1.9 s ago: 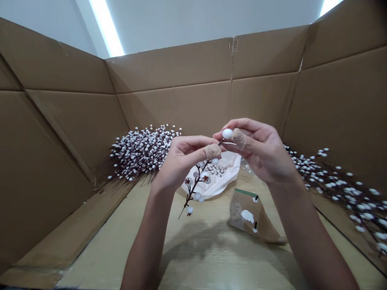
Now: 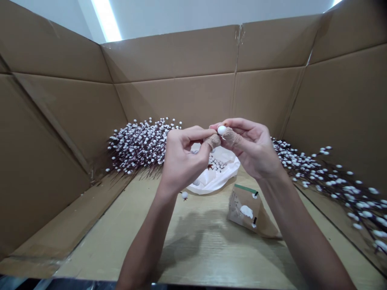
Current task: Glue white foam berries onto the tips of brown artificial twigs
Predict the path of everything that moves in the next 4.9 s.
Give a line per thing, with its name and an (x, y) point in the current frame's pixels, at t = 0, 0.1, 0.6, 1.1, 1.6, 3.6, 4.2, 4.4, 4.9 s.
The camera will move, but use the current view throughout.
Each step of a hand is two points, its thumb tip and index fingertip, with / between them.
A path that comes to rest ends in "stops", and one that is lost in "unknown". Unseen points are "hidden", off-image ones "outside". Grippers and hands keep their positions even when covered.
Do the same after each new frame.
brown twig with white berries: (192, 179) (193, 179) (183, 157) (155, 155) (164, 111) hidden hidden hidden hidden
white foam berry: (222, 130) (221, 130) (186, 107) (126, 100) (148, 65) hidden hidden hidden hidden
brown twig with white berries and several bare tips: hidden hidden hidden hidden hidden hidden (328, 114) (342, 87) (269, 123)
left hand: (220, 140)/(228, 140) (221, 140)/(228, 141) (190, 118)/(191, 117) (135, 108)/(137, 109) (27, 115)/(54, 121) (152, 108)/(148, 101) (192, 119)/(190, 116) (206, 125)/(204, 123) (260, 177)/(261, 165)
right hand: (222, 132)/(222, 128) (223, 132)/(222, 128) (211, 170)/(201, 151) (176, 197)/(177, 202) (161, 149)/(164, 155) (310, 144)/(301, 142) (343, 118)/(327, 116) (356, 97)/(334, 91) (294, 102)/(269, 106)

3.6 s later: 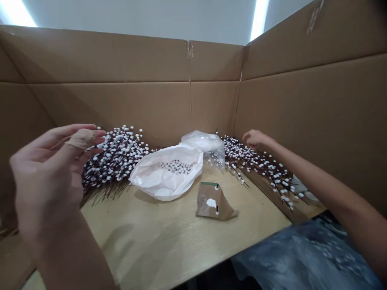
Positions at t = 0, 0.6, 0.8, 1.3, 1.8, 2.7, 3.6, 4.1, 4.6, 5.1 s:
brown twig with white berries and several bare tips: hidden (254, 121) (257, 105) (212, 138) (183, 154) (172, 170) (181, 170) stops
left hand: (102, 133)/(96, 127) (150, 140)/(147, 137) (163, 144)/(162, 142) (213, 179)/(214, 168) (189, 205)/(192, 203) (188, 199)/(187, 200) stops
right hand: (248, 143)/(243, 142) (261, 124)/(254, 123) (264, 111)/(254, 107) (224, 123)/(210, 125) (189, 137)/(180, 138) (214, 166)/(212, 167) (213, 170)/(213, 175) (213, 170)/(214, 175) stops

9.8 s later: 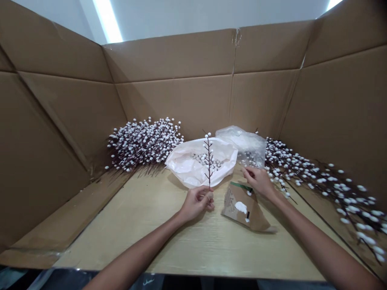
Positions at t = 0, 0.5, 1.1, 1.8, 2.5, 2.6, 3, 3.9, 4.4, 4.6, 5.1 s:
brown twig with white berries and several bare tips: (209, 160) (208, 161) (209, 159) (209, 158) (209, 157) (210, 157) (214, 158) (215, 158) (222, 161) (220, 161) (224, 164)
small black glue applicator stick: (248, 215) (248, 215) (248, 215) (248, 216) (250, 199) (248, 201) (249, 206) (252, 208) (250, 210) (250, 210) (250, 213)
left hand: (215, 193)/(213, 193) (213, 193)/(213, 193) (212, 191)/(212, 190) (212, 193)/(212, 191) (213, 193)/(214, 191) (214, 194)/(215, 192) (217, 197)/(217, 194) (216, 197)/(217, 194) (225, 204)/(226, 203) (226, 205)/(228, 205) (227, 208)/(230, 208)
right hand: (244, 171)/(246, 179) (246, 170)/(247, 177) (251, 208)/(248, 209) (253, 216)/(248, 221) (253, 199)/(254, 198) (252, 201)/(252, 200) (252, 204)/(252, 206) (256, 206)/(256, 208) (255, 210)/(252, 210) (255, 210)/(251, 210) (255, 211)/(251, 215)

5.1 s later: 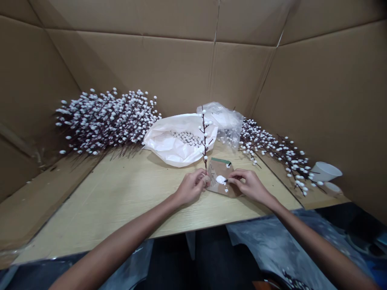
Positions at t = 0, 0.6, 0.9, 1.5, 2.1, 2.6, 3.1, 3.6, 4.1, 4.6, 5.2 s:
brown twig with white berries and several bare tips: (204, 140) (201, 139) (186, 135) (189, 137) (190, 137) (196, 138) (200, 138) (200, 137) (202, 137) (209, 138) (212, 138)
small black glue applicator stick: (226, 180) (230, 172) (215, 150) (200, 149) (202, 148) (214, 135) (214, 136) (215, 134) (231, 126) (232, 125) (227, 126)
left hand: (207, 179)/(210, 178) (207, 177)/(208, 178) (201, 170)/(198, 171) (200, 169)/(198, 170) (200, 169)/(198, 170) (200, 170)/(199, 171) (199, 171)/(200, 172) (199, 171)/(200, 172) (200, 173)/(201, 172) (202, 174)/(201, 173) (202, 176)/(203, 173)
right hand: (230, 178)/(227, 182) (233, 173)/(231, 172) (218, 151)/(217, 149) (204, 151)/(201, 150) (205, 151)/(204, 149) (217, 140)/(217, 136) (217, 140)/(216, 137) (218, 139)/(218, 135) (231, 130)/(233, 128) (235, 132)/(235, 127) (233, 133)/(230, 128)

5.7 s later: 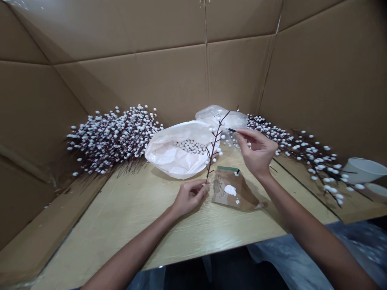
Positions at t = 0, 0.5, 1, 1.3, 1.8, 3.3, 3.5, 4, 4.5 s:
brown twig with white berries and several bare tips: (214, 144) (214, 144) (218, 146) (219, 147) (219, 146) (210, 145) (210, 145) (210, 145) (206, 143)
small black glue applicator stick: (232, 130) (232, 130) (253, 117) (252, 117) (250, 118) (242, 180) (239, 195) (238, 204) (236, 202)
right hand: (237, 137)/(235, 132) (238, 137)/(236, 132) (256, 125)/(258, 118) (255, 124)/(257, 118) (254, 125)/(255, 119) (247, 179)/(241, 181) (245, 189)/(237, 196) (238, 203)/(238, 210) (241, 198)/(237, 206)

